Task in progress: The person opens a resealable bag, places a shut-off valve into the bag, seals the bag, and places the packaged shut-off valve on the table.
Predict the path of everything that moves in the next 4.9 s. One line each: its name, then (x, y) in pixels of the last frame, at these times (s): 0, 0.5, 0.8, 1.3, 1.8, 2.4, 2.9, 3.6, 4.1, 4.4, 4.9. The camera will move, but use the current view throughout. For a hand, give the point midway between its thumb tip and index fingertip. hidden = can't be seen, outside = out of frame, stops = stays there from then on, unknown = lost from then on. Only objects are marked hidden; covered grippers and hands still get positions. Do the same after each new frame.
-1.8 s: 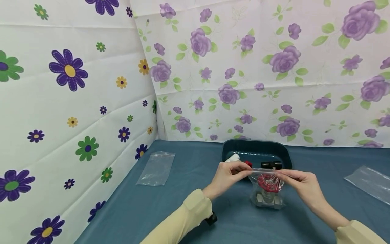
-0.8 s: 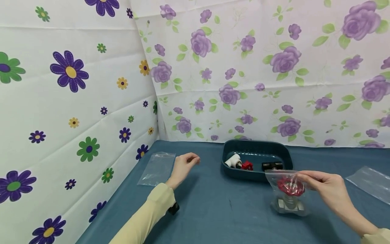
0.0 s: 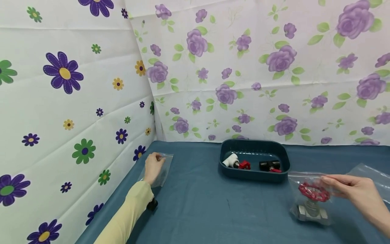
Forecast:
bagged steel valve with red handwheel: (312, 200) (318, 202) (320, 203) (319, 203) (317, 203) (316, 206) stops
clear resealable plastic bag: (158, 170) (158, 170) (157, 170) (159, 170) (159, 170) (159, 167) (163, 167) (171, 163) (182, 157) (187, 156) (196, 155)
left hand: (163, 157) (153, 162) (154, 163) (153, 166) (152, 165) (151, 159) (154, 156) (163, 150) (174, 142) (180, 141) (187, 140)
right hand: (317, 175) (324, 175) (324, 175) (320, 175) (315, 176) (311, 179) (309, 180) (308, 180) (307, 179) (307, 179) (311, 162)

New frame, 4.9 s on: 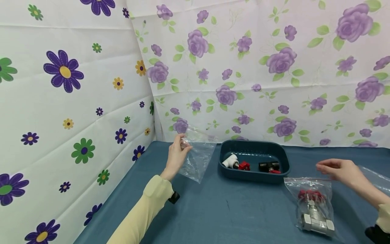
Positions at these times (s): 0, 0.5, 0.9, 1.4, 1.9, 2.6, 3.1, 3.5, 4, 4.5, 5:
clear resealable plastic bag: (197, 155) (212, 157) (227, 163) (246, 167) (254, 174) (258, 175) (259, 174) (260, 177) (259, 181) (263, 179) (263, 182)
left hand: (188, 140) (203, 142) (217, 147) (236, 151) (244, 157) (247, 160) (252, 153) (259, 161) (254, 161) (257, 170) (267, 188)
right hand: (310, 164) (303, 154) (295, 152) (284, 150) (274, 152) (270, 156) (269, 156) (266, 157) (264, 161) (266, 159) (268, 157)

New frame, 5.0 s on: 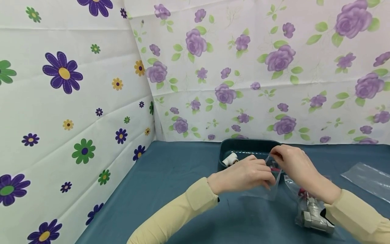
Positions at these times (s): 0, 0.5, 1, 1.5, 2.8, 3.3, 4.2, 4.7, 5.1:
black valve with red handwheel: (272, 167) (272, 167) (272, 167) (272, 167) (272, 167) (266, 163) (267, 159) (274, 153) (274, 148)
left hand: (266, 186) (257, 169) (251, 171) (249, 173) (246, 176) unknown
right hand: (267, 155) (268, 157) (266, 159) (264, 160) (268, 167) (270, 168) (266, 158) (267, 149) (265, 145)

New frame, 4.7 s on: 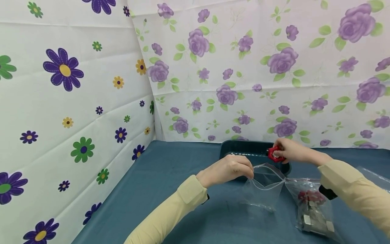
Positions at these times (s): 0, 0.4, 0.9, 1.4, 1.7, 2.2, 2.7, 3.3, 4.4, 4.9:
black valve with red handwheel: (275, 155) (277, 150) (277, 148) (275, 149) (273, 147) (272, 144) (272, 150) (276, 162) (270, 173) (267, 177)
right hand: (268, 151) (266, 148) (269, 145) (268, 143) (270, 139) (274, 132) (275, 138) (274, 151) (263, 167) (260, 175)

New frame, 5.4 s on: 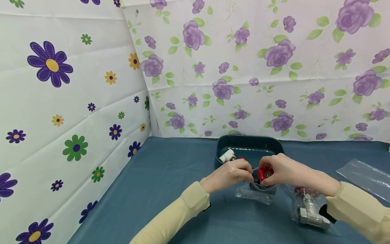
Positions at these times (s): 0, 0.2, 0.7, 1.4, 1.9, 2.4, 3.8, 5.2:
clear resealable plastic bag: (257, 189) (257, 190) (256, 190) (257, 190) (258, 189) (259, 187) (262, 181) (262, 184)
black valve with red handwheel: (264, 180) (263, 182) (260, 186) (261, 189) (261, 189) (259, 187) (263, 193) (262, 193)
left hand: (247, 179) (247, 181) (247, 186) (247, 184) (247, 182) (246, 179) (244, 167) (242, 167)
right hand: (256, 176) (255, 178) (252, 182) (263, 176) (270, 184) (274, 182) (278, 171) (279, 169)

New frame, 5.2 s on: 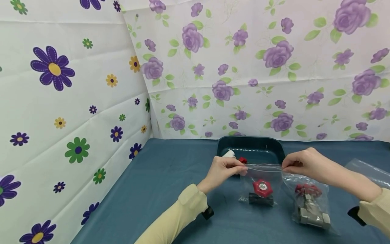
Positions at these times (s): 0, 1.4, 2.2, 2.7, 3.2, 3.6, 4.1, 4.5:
right hand: (279, 169) (249, 169) stops

